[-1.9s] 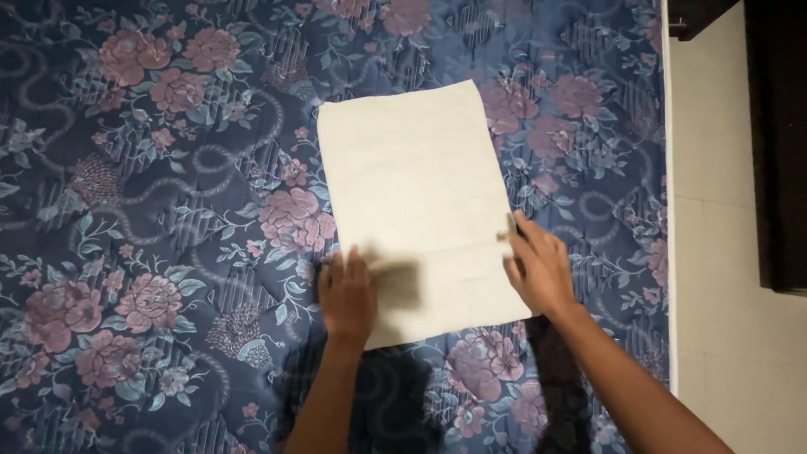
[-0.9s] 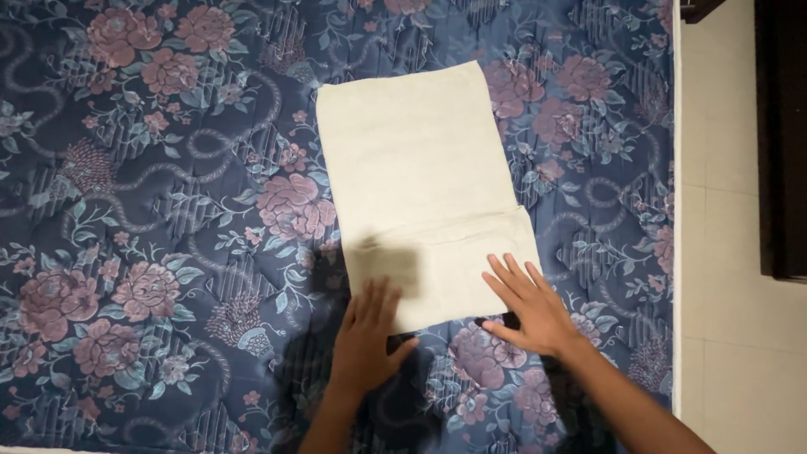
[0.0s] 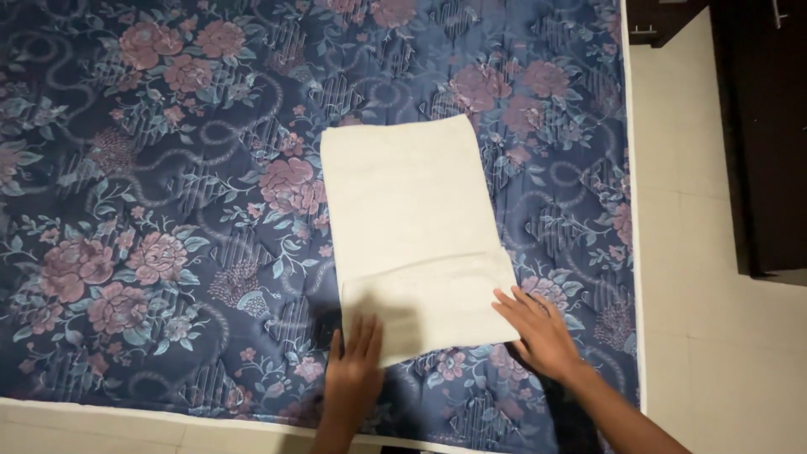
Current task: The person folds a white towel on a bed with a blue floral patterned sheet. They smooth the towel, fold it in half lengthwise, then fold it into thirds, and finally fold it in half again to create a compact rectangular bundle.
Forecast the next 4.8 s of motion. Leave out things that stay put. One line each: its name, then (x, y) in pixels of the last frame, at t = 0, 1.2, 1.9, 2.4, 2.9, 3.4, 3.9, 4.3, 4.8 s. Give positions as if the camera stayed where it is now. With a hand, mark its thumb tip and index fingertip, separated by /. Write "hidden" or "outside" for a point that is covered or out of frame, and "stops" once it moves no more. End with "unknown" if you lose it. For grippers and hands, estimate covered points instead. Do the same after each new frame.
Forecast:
white towel: (416, 240) (406, 200) (408, 194) (410, 207) (438, 284) (437, 257) (437, 248) (434, 238) (433, 240)
left hand: (376, 361)/(376, 323) (355, 226)/(342, 216) (382, 262)/(358, 217) (371, 290)/(366, 247) (389, 367)/(385, 327) (376, 291)/(359, 268) (371, 233)/(360, 222) (393, 232)/(379, 210) (419, 241)/(409, 205)
right hand: (514, 338)/(495, 302) (473, 217)/(484, 186) (443, 247)/(454, 207) (485, 273)/(471, 233) (517, 351)/(503, 309) (511, 272)/(515, 243) (491, 220)/(499, 203) (460, 223)/(468, 201) (459, 243)/(469, 209)

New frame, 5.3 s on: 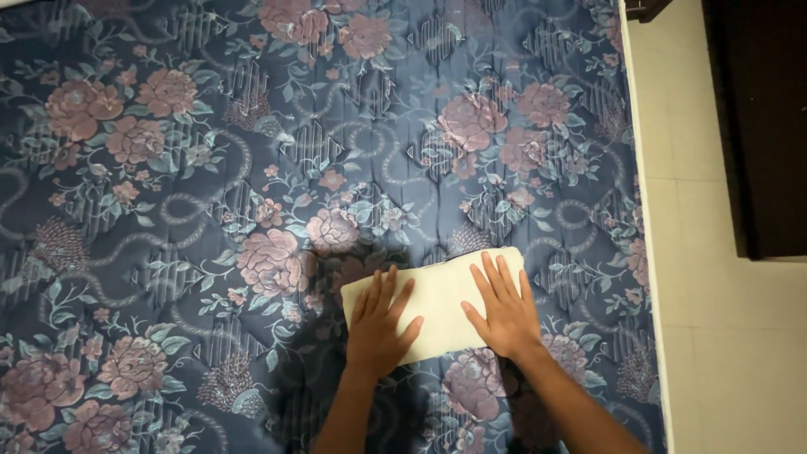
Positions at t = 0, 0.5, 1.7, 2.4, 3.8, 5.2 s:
white towel: (436, 306) (438, 305) (446, 312) outside outside outside
left hand: (419, 319)/(409, 279) (437, 357)/(424, 292) (408, 332)/(425, 294) outside outside outside
right hand: (466, 307)/(476, 264) (466, 304)/(477, 262) (488, 345)/(471, 291) outside outside outside

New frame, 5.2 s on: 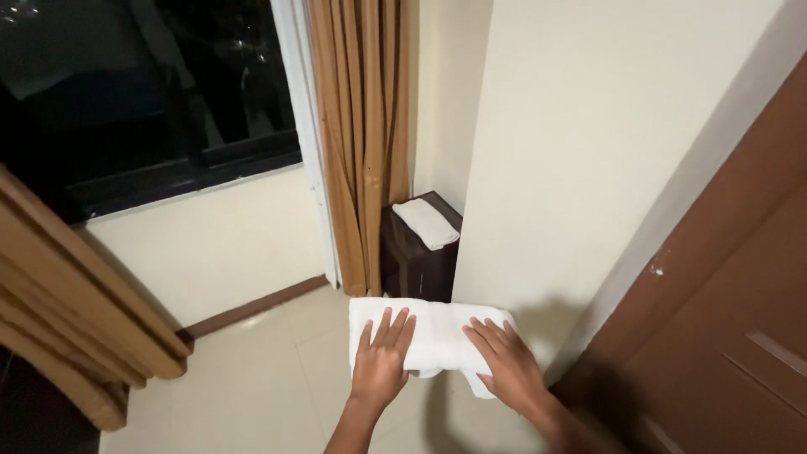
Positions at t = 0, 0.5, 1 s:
white towel: (432, 337) (409, 260) (411, 231)
left hand: (395, 362)/(410, 317) (375, 281)/(390, 244) (381, 243)/(396, 214)
right hand: (480, 376)/(466, 324) (440, 289)/(435, 253) (427, 252)/(432, 226)

